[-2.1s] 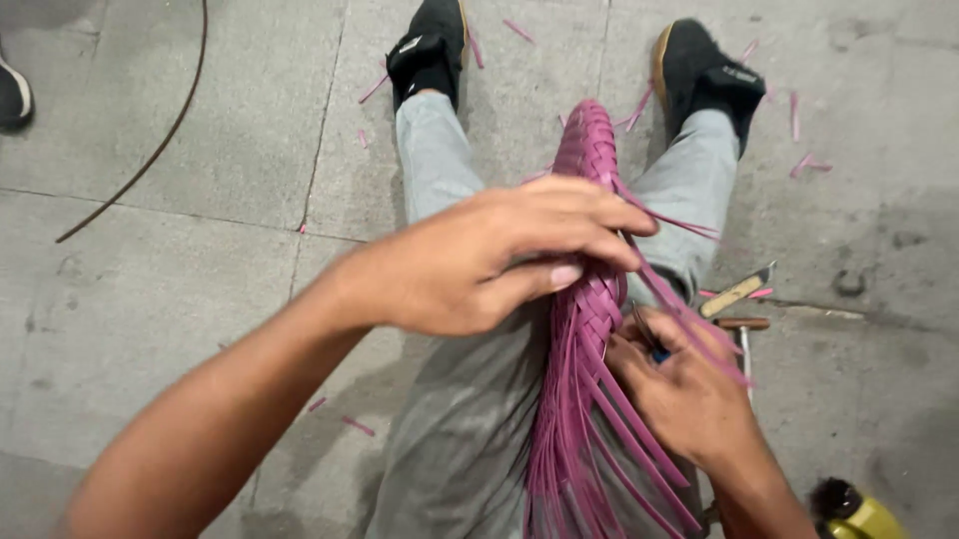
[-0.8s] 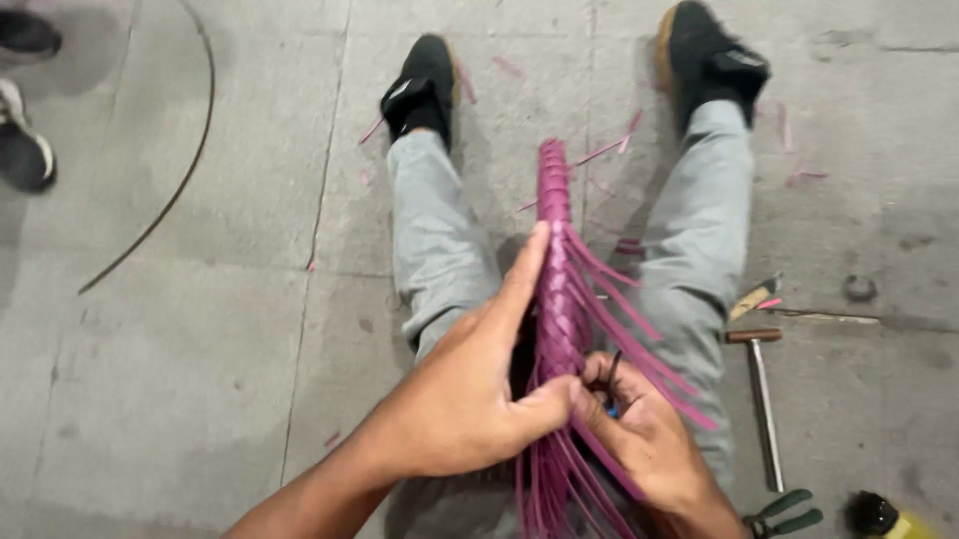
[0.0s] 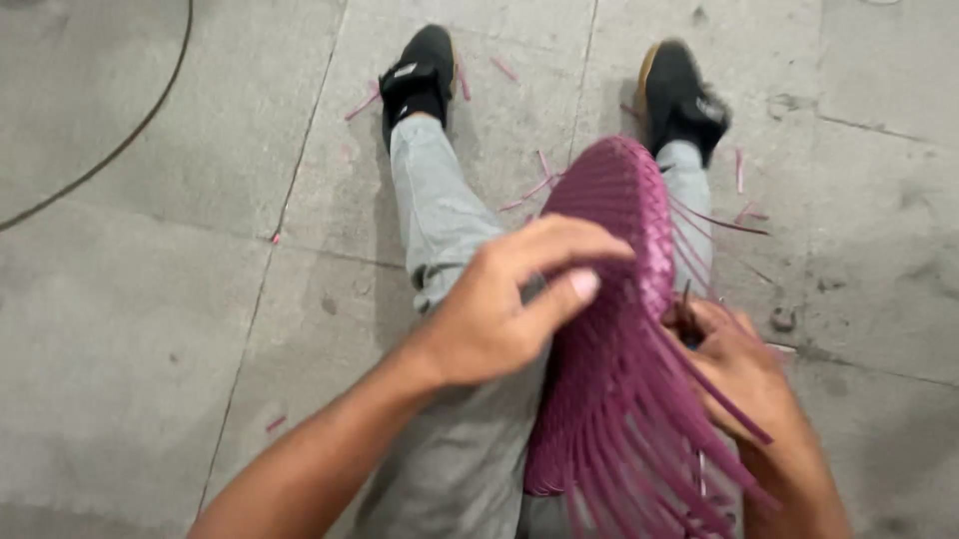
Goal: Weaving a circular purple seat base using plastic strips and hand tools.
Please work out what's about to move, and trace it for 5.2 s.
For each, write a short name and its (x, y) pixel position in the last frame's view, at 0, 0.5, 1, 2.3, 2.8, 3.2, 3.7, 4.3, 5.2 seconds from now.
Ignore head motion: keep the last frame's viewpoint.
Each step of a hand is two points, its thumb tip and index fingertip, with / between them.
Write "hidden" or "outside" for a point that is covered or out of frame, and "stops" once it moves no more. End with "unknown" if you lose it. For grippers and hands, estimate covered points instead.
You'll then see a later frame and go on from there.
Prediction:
purple woven seat base: (607, 322) (628, 324) (634, 335) (606, 336) (602, 349) (592, 344) (612, 352) (637, 350) (636, 355)
blue-handled weaving tool: (686, 317) (662, 335) (630, 358) hidden (694, 476) (741, 390) (729, 457) (735, 440) (687, 446)
left hand: (586, 293)/(616, 248) (625, 373)/(641, 364) (609, 345)/(602, 353) (633, 368)/(608, 336) (588, 387)/(635, 333) (611, 359)/(634, 339) (604, 360)/(628, 343) (614, 375)/(650, 365) (674, 401)/(664, 388)
right hand: (648, 334)/(654, 327) (686, 405)/(673, 362) (690, 403)/(655, 351) (679, 432)/(642, 377) (716, 395)/(711, 412) (729, 334)/(723, 386) (681, 432)/(681, 458) (695, 451)/(669, 446) (645, 426)/(627, 390)

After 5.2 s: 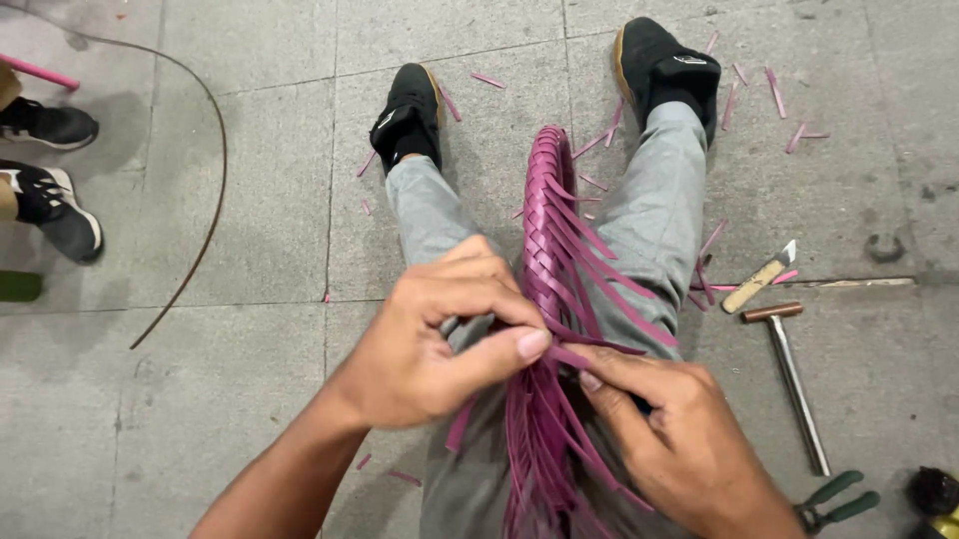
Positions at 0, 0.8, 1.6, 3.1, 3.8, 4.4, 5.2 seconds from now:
purple woven seat base: (547, 314) (552, 314) (520, 324) (534, 307) (608, 319) (578, 307) (548, 297)
blue-handled weaving tool: (637, 401) (629, 399) (682, 388) (646, 301) (786, 328) (767, 359) (731, 418)
left hand: (543, 355)/(542, 343) (555, 349)/(533, 336) (508, 364)/(557, 298) (514, 279)/(538, 209) (717, 209)/(704, 221) (680, 195)/(648, 226) (647, 183)/(631, 206)
right hand: (591, 386)/(572, 352) (587, 396)/(567, 359) (622, 369)/(624, 378) (622, 321)/(617, 291) (736, 379)/(735, 344) (670, 338)/(673, 335) (676, 383)/(678, 373)

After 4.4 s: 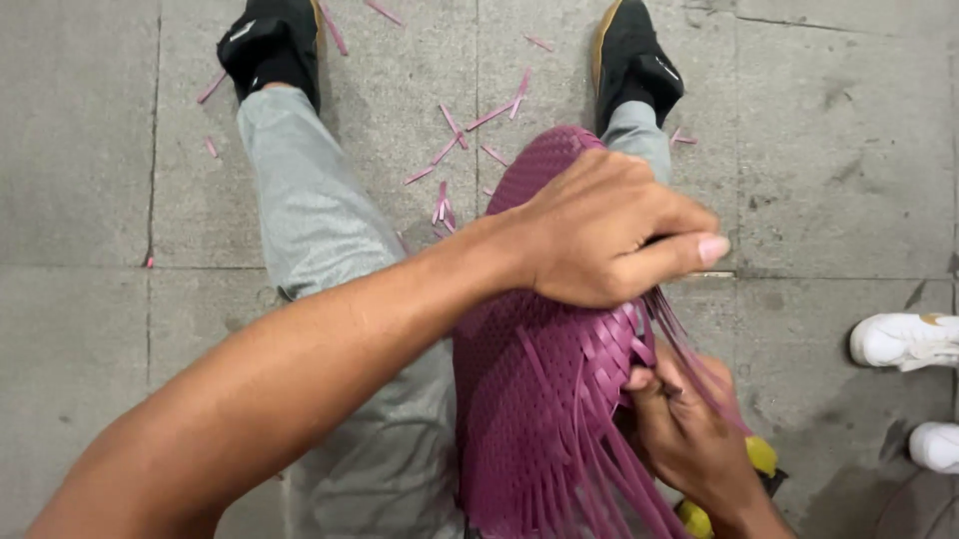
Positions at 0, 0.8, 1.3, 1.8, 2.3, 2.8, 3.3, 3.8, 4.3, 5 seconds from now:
purple woven seat base: (547, 337) (534, 333) (534, 334) (531, 339) (552, 347) (543, 343) (531, 339) (517, 374) (491, 392) (505, 365)
blue-handled weaving tool: (703, 391) (712, 470) (641, 402) (651, 392) (663, 411) (694, 377) (676, 355) (646, 377) (609, 405) (587, 389)
left hand: (716, 254)/(651, 268) (693, 237)/(641, 245) (684, 242)/(617, 243) (632, 330)/(636, 296) (666, 287)/(642, 281) (685, 254)/(640, 260) (628, 293)/(619, 286) (560, 475)/(580, 467) (519, 416)/(528, 415) (559, 373)/(543, 345)
right hand: (627, 369)/(627, 365) (653, 430)/(653, 417) (608, 387)/(615, 370) (612, 384)/(619, 375) (622, 379)/(621, 375) (637, 359)/(626, 317) (637, 351)/(613, 321) (814, 506)/(779, 442) (673, 470)/(641, 402) (628, 461)/(601, 384)

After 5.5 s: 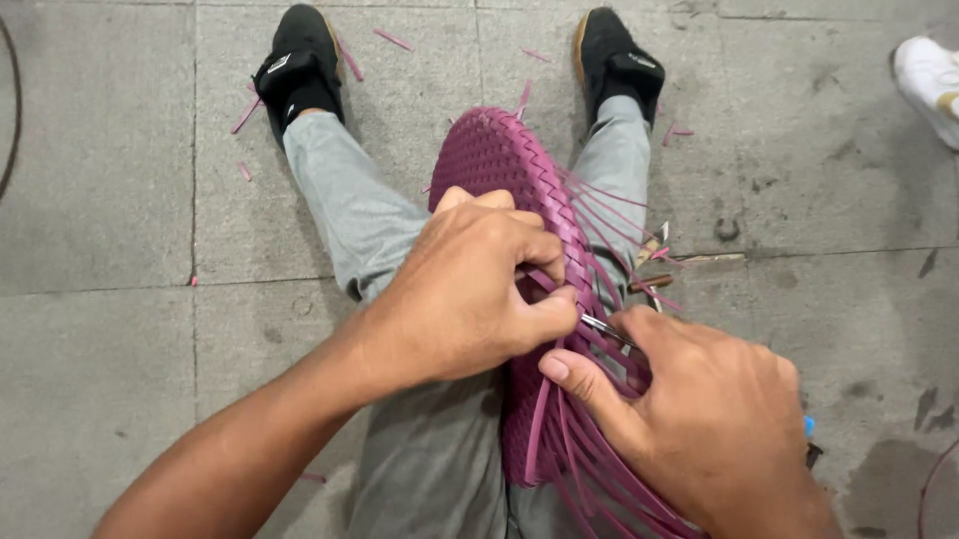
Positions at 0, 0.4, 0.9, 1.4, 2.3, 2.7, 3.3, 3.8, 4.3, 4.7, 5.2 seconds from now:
purple woven seat base: (532, 292) (531, 291) (541, 291) (531, 297) (541, 301) (535, 282) (536, 270) (538, 265) (520, 265) (526, 257) (547, 290)
blue-handled weaving tool: (622, 338) (612, 339) (691, 343) (668, 348) (739, 352) (622, 309) (609, 303) (597, 298) (666, 276) (721, 258) (707, 314)
left hand: (567, 306)/(545, 290) (568, 303)/(548, 289) (582, 296)/(569, 277) (591, 320)/(584, 293) (570, 318)/(601, 270) (538, 323)/(561, 259) (594, 164)/(543, 195) (578, 154)/(534, 184) (578, 245)/(561, 200) (551, 319)/(564, 227) (645, 248)/(640, 238)
right hand: (551, 370)/(633, 354) (549, 377)/(622, 332) (643, 345)/(628, 350) (615, 347)/(618, 369) (728, 318)/(683, 363) (578, 300)/(554, 285) (546, 296)/(547, 313) (569, 324)/(531, 323) (539, 314)/(555, 342) (632, 281)/(634, 231) (664, 324)/(674, 338)

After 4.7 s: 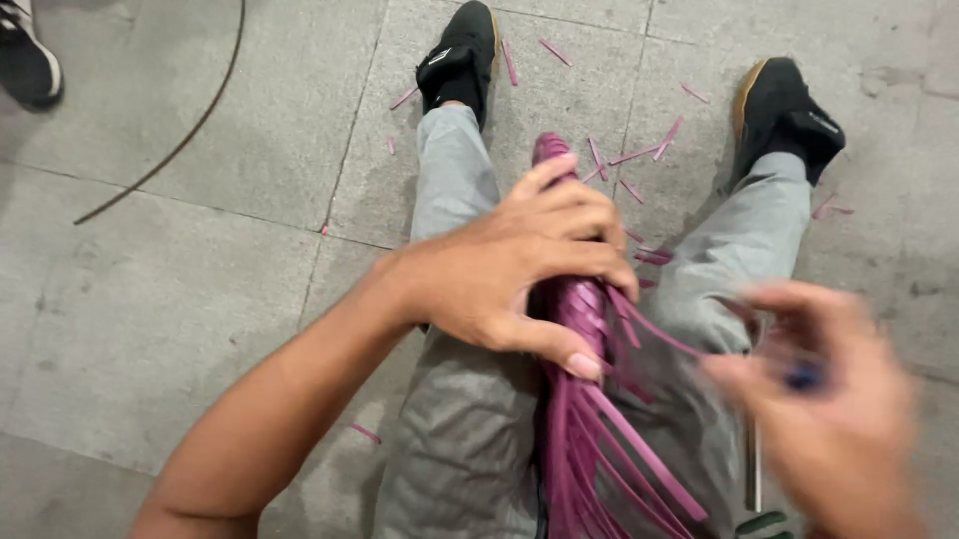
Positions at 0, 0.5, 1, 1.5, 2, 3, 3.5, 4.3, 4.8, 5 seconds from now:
purple woven seat base: (577, 322) (600, 354) (610, 358) (627, 345) (632, 359) (615, 338) (646, 470) (733, 320) (636, 370) (620, 377)
blue-handled weaving tool: (802, 376) (777, 430) (732, 414) (685, 403) (653, 394) hidden hidden (686, 439) (846, 357) (802, 330)
left hand: (584, 387)/(623, 302) (708, 343)/(711, 329) (663, 397)/(708, 340) (648, 383)/(683, 336) (670, 374)/(679, 340) (661, 488)/(609, 355) (609, 469)/(689, 427) (671, 345)/(626, 295) (585, 310)/(580, 286) (551, 257)/(574, 238)
right hand: (692, 370)/(710, 320) (724, 424)/(734, 443) (694, 410)/(678, 421) (647, 402)/(636, 422) (620, 401)/(615, 424) (629, 364)/(609, 359) outside/(620, 526) (643, 437)/(650, 385) (798, 342)/(846, 304) (758, 320)/(784, 294)

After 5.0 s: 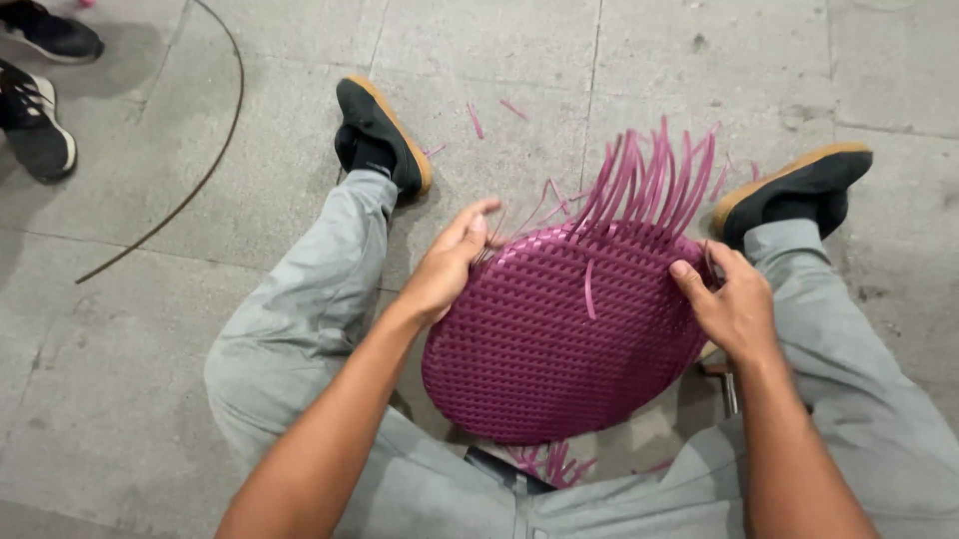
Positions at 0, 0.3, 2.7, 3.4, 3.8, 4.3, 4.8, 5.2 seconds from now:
purple woven seat base: (566, 329) (569, 346) (609, 242) (647, 249) (632, 254) (642, 248) (618, 278) (654, 255)
blue-handled weaving tool: (713, 269) (714, 282) hidden (732, 233) (763, 386) (684, 346) (676, 357) (712, 411)
left hand: (487, 221)/(508, 210) (500, 238)/(525, 237) (588, 264)/(633, 236) (652, 268)/(636, 261) (649, 243)/(606, 244) (657, 236)/(604, 242) (661, 258)/(621, 235) (662, 263)/(632, 257)

